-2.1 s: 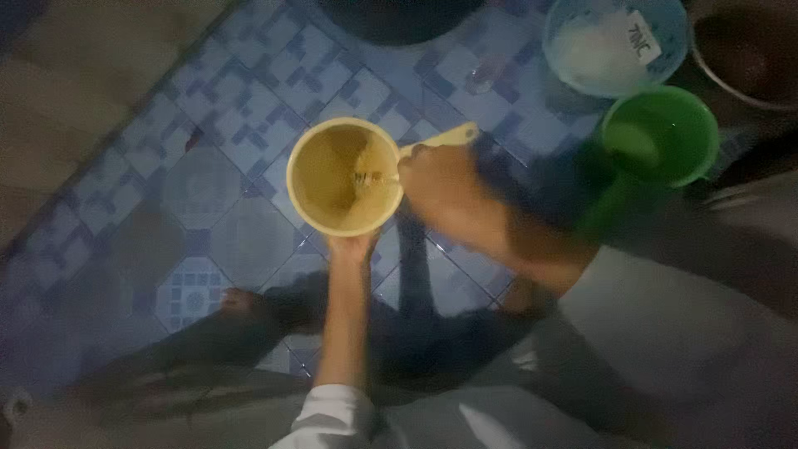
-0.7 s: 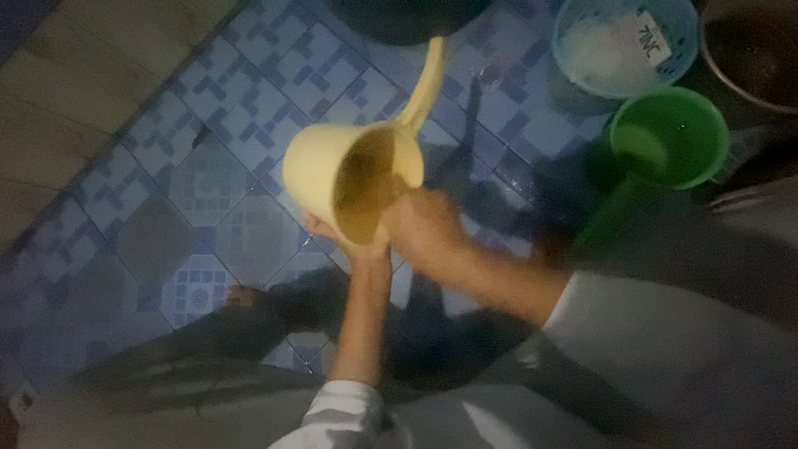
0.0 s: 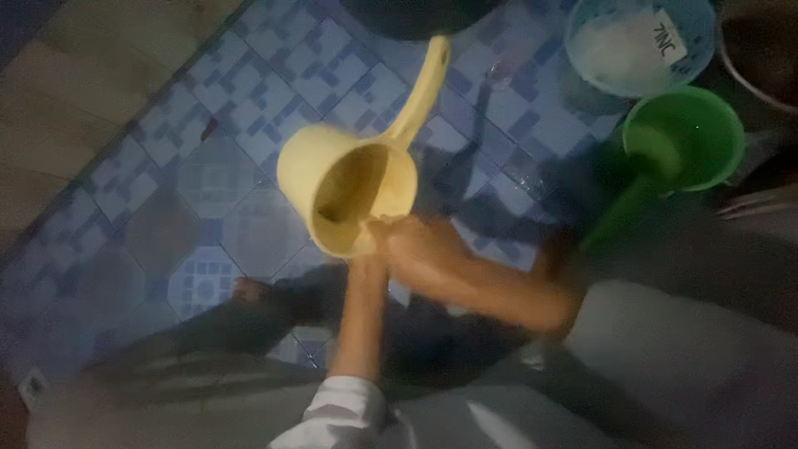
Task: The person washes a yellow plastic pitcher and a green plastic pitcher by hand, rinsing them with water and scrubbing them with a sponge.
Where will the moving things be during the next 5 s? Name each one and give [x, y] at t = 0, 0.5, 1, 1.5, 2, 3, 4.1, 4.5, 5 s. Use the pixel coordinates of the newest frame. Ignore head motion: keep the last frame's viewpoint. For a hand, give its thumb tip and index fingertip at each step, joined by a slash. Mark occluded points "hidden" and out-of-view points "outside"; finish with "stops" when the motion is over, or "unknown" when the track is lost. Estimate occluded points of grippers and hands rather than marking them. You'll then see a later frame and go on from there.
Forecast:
yellow plastic pitcher: [348, 190] [343, 186] [354, 168] [358, 176] [352, 175] [370, 184] [365, 181] [363, 180] [384, 180]
purple-handled toothbrush: [365, 222] [381, 215] [404, 188] [388, 218] [414, 183] [410, 177] [390, 168] [388, 172] [392, 216]
left hand: [349, 203]/[362, 184] [308, 193]/[321, 169] [292, 195]/[312, 163] [302, 186]/[327, 156] [289, 187]/[314, 162] [309, 188]/[338, 160] [310, 203]/[337, 167] [311, 199]/[333, 168] [370, 190]/[373, 170]
right hand: [377, 236]/[379, 234] [400, 221]/[411, 233] [442, 206]/[413, 177] [414, 233]/[414, 227] [440, 204]/[446, 200] [430, 191]/[433, 188] [401, 188]/[405, 181] [403, 196]/[403, 188] [371, 197]/[374, 199]

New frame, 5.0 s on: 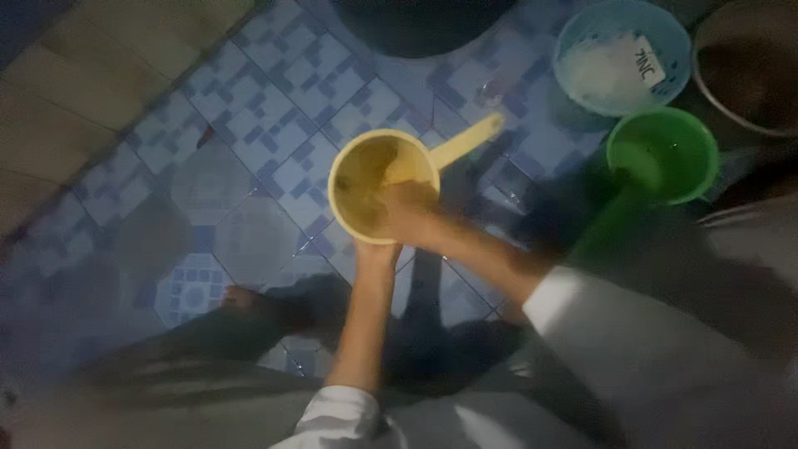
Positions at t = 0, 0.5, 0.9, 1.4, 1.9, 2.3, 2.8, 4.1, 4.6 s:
purple-handled toothbrush: [391, 221] [392, 259] [388, 257] [400, 262] [357, 254] [371, 257] [375, 254] [371, 256] [389, 248]
left hand: [370, 195]/[373, 176] [382, 196]/[380, 179] [391, 191]/[381, 178] [390, 191]/[380, 184] [396, 189]/[385, 186] [396, 188]/[385, 183] [388, 190]/[382, 182] [391, 211]/[385, 199] [366, 203]/[367, 184]
right hand: [372, 202]/[374, 204] [388, 217]/[395, 210] [386, 217]/[392, 207] [388, 218]/[392, 215] [378, 207]/[374, 204] [378, 216]/[379, 209] [385, 224]/[387, 215] [350, 209]/[356, 204] [369, 214]/[387, 221]

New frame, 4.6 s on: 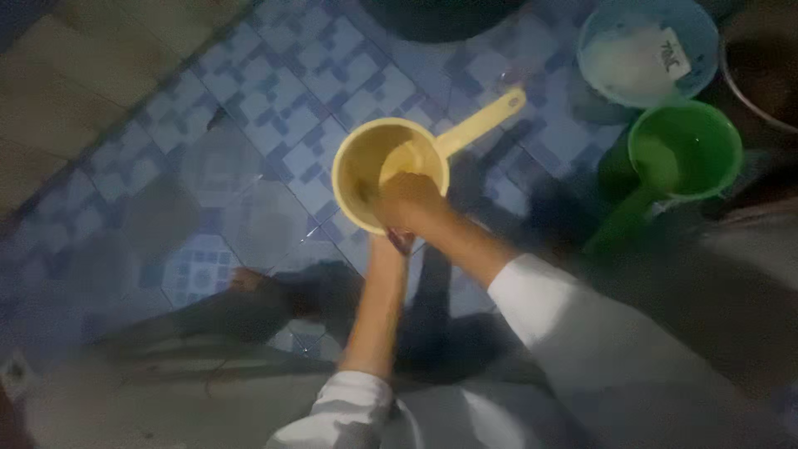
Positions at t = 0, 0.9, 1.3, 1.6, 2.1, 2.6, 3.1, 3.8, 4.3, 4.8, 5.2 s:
yellow plastic pitcher: [390, 176] [386, 180] [384, 169] [378, 169] [375, 161] [365, 161] [345, 172] [375, 174] [374, 179] [379, 141] [389, 163]
purple-handled toothbrush: [395, 237] [375, 191] [402, 176] [393, 161] [397, 171] [405, 169] [376, 224] [394, 203] [401, 158] [386, 162] [406, 138]
left hand: [373, 191]/[374, 171] [363, 179]/[387, 159] [324, 171]/[354, 141] [320, 167]/[344, 143] [314, 175]/[343, 144] [317, 177]/[328, 147] [339, 173]/[316, 152] [321, 172]/[350, 146] [319, 180]/[352, 155] [325, 185]/[361, 162] [345, 173]/[378, 152]
right hand: [376, 202]/[395, 210] [399, 192]/[403, 192] [408, 181]/[412, 175] [407, 167]/[423, 167] [401, 192]/[404, 190] [434, 183]/[414, 159] [411, 245]/[375, 216] [400, 208]/[408, 218] [428, 183]/[412, 157] [392, 171]/[381, 168] [417, 156]/[414, 144]

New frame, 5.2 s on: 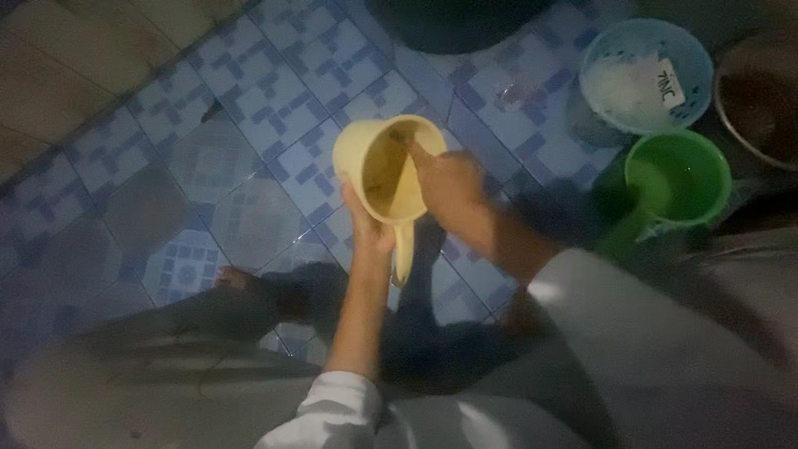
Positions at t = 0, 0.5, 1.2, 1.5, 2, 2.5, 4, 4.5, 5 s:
yellow plastic pitcher: [390, 167] [406, 171] [393, 169] [391, 170] [377, 165] [386, 164] [416, 181] [421, 164] [426, 174]
purple-handled toothbrush: [409, 143] [432, 165] [420, 177] [413, 191] [401, 217] [428, 187] [447, 198] [471, 183] [445, 192]
left hand: [347, 175]/[379, 156] [363, 176]/[392, 162] [348, 181]/[382, 161] [342, 184]/[373, 162] [336, 177]/[368, 157] [349, 168]/[374, 154] [384, 178]/[408, 164] [399, 164]/[437, 155] [390, 172]/[425, 160]
right hand: [419, 161]/[416, 149] [443, 188]/[438, 179] [413, 200]/[419, 204] [395, 234]/[402, 225] [423, 237]/[415, 219] [462, 217]/[452, 189] [522, 110]/[517, 93] [422, 151]/[416, 153] [500, 104]/[488, 108]

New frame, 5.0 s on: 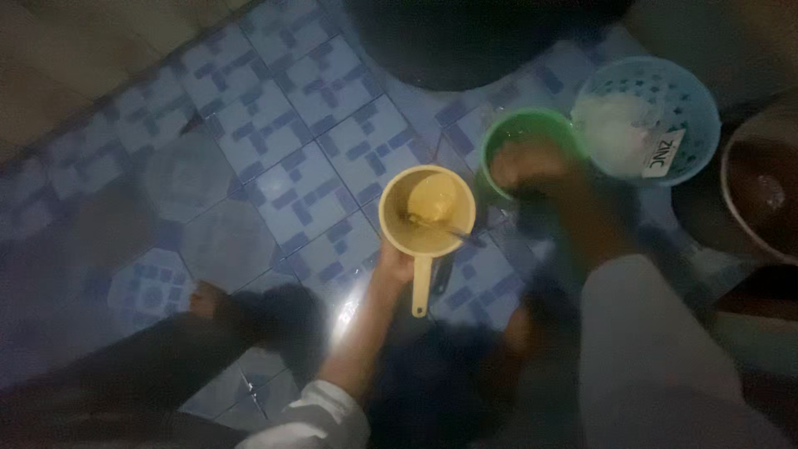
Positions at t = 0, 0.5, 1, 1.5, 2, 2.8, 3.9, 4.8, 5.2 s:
yellow plastic pitcher: [426, 211] [419, 202] [414, 199] [308, 160] [391, 194] [422, 197] [425, 215] [429, 217] [417, 221]
purple-handled toothbrush: [444, 229] [444, 227] [433, 214] [422, 201] [410, 204] hidden hidden [411, 273] [381, 238]
left hand: [391, 206]/[427, 196] [377, 200]/[408, 189] [370, 203]/[408, 189] [335, 164]/[267, 164] [358, 192]/[390, 182] [394, 192]/[431, 189] [392, 219]/[424, 208] [380, 213]/[409, 211] [392, 212]/[417, 211]
right hand: [504, 151]/[493, 153] [480, 154]/[472, 155] [428, 207]/[433, 203] [441, 216]/[434, 204] [428, 201]/[421, 195] [417, 185]/[415, 184] [414, 217]/[417, 216] [396, 235]/[400, 223] [398, 232]/[406, 219]

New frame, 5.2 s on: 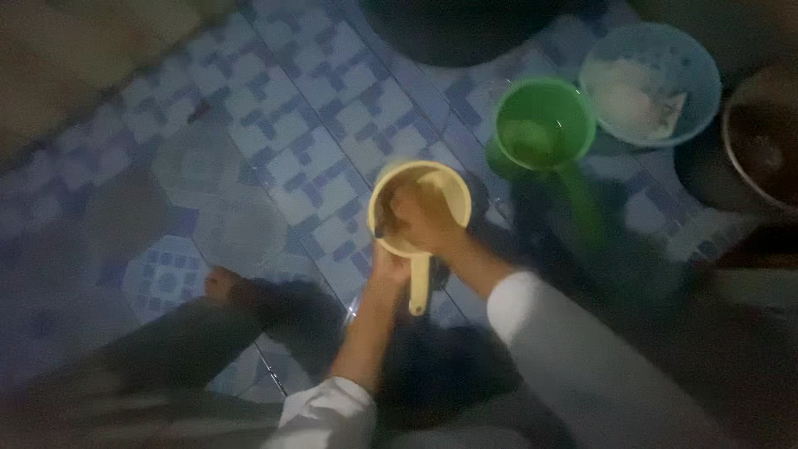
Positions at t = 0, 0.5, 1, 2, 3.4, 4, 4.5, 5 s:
yellow plastic pitcher: [419, 207] [407, 201] [404, 198] [395, 198] [378, 167] [440, 151] [407, 145] [396, 153]
purple-handled toothbrush: [383, 226] [400, 265] [401, 247] hidden hidden hidden hidden [503, 186]
green plastic pitcher: [542, 126] [542, 126] [542, 126] [542, 126] [542, 126] [542, 126] [542, 126] [489, 133]
left hand: [393, 199]/[418, 197] [359, 200]/[385, 188] [361, 209]/[386, 197] [344, 213]/[384, 188] [354, 184]/[379, 168] [405, 169]/[455, 153] [389, 163]/[425, 156] [410, 187]/[346, 158]
right hand: [399, 219]/[407, 206] [385, 224]/[394, 226] [382, 212]/[384, 209] [388, 221]/[393, 217] [478, 138]/[481, 119] [491, 171]/[464, 166] [521, 168]/[514, 162] [493, 197]/[498, 181]

